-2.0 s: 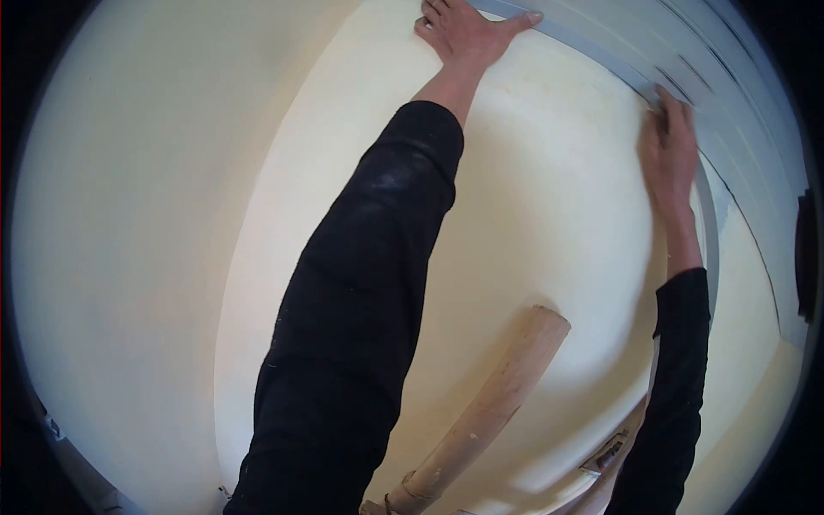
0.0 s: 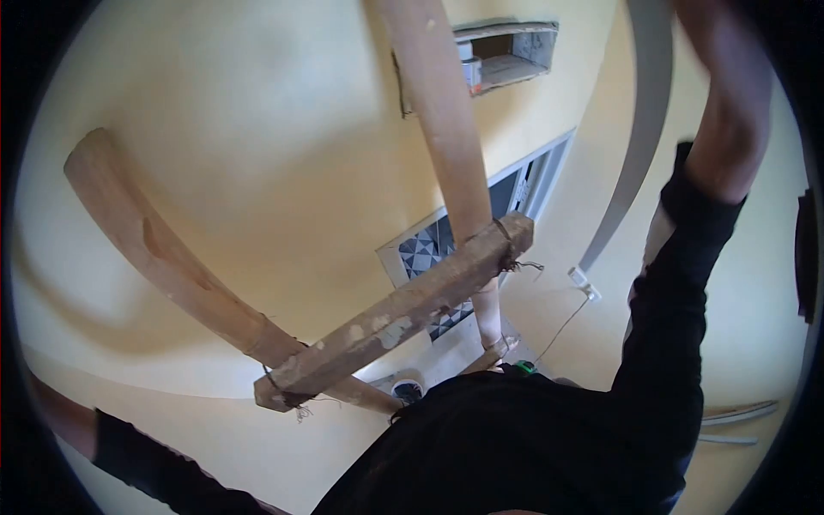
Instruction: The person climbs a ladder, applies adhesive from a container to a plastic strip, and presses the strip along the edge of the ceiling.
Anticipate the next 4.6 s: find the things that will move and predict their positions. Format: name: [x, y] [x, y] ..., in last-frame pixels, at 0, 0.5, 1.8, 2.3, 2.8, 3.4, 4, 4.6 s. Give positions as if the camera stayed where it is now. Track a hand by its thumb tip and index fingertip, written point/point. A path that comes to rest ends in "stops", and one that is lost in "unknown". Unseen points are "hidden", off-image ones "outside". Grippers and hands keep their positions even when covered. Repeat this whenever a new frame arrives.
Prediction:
long white plastic strip: hidden [361, 282] [401, 325] [401, 321] [410, 326] [509, 292] [529, 274] [319, 454]
metal adhesive can: [469, 72] [469, 72] [469, 72] [471, 79] [505, 249] [496, 238] [479, 244] [413, 305]
white cap with applicator brush: [463, 50] [463, 50] [463, 50] [470, 52] [503, 217] [497, 206] [489, 213] [426, 255]

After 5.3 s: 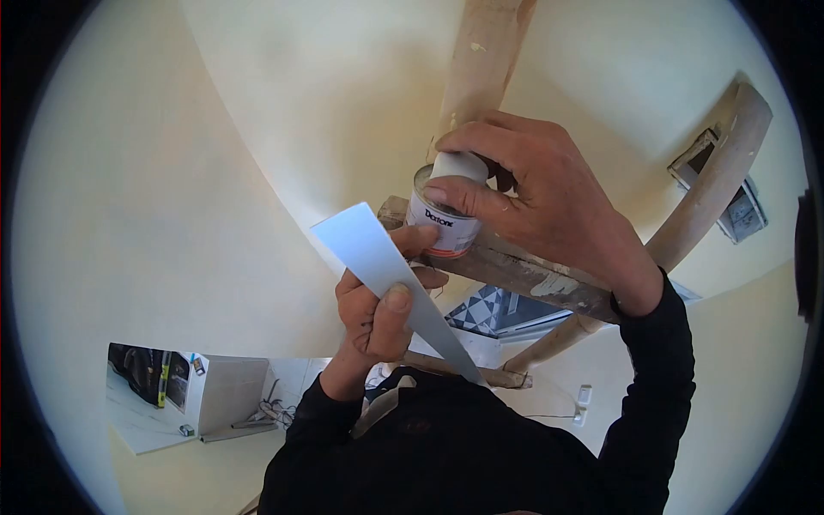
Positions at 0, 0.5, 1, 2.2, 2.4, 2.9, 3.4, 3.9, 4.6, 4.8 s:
long white plastic strip: [415, 301] [428, 306] [437, 324] [462, 324] [469, 325] [482, 339] [469, 374] [432, 388] [435, 366] [419, 346]
metal adhesive can: [443, 219] [458, 223] [463, 231] [480, 265] stops
white cap with applicator brush: [458, 170] [477, 182] [485, 186] [619, 215] [556, 271] [592, 354] [538, 409] [511, 420] [495, 406] [528, 385]
left hand: [402, 287]/[435, 270] [416, 288]/[447, 270] [418, 299]/[448, 282] [450, 288]/[486, 289] [461, 296]/[496, 290] [479, 351]/[508, 306] [464, 421]/[489, 307] [412, 405]/[440, 307] [386, 414]/[436, 268] [340, 373]/[406, 246]
right hand: [445, 198]/[461, 156] [479, 195]/[465, 161] [483, 203]/[460, 167] [604, 233]/[619, 143] [551, 284]/[557, 189] [545, 356]/[580, 368] [526, 413]/[538, 421] [514, 413]/[516, 416] [500, 408]/[507, 414] [535, 384]/[533, 373]

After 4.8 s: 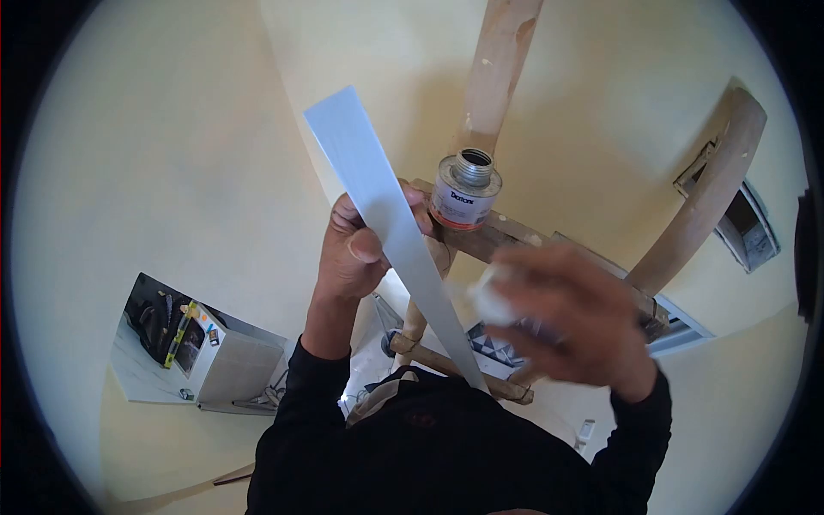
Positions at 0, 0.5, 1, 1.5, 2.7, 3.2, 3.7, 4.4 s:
long white plastic strip: [411, 261] [409, 254] [419, 255] [424, 245] [399, 233] [403, 219] [388, 224] [385, 222]
white cap with applicator brush: [492, 297] [481, 154] [469, 158] [533, 164] [435, 255] [463, 158] [454, 289] [479, 143]
left hand: [344, 255]/[415, 192] [339, 245]/[414, 182] [348, 230]/[419, 173] [361, 199]/[421, 159] [244, 65]/[347, 41] [229, 23]/[334, 5] outside outside
right hand: [506, 318]/[498, 289] [479, 159]/[481, 131] [458, 166]/[468, 143] [524, 185]/[539, 138] [437, 280]/[445, 250] [458, 202]/[478, 137] [457, 309]/[462, 286] [478, 151]/[476, 123]

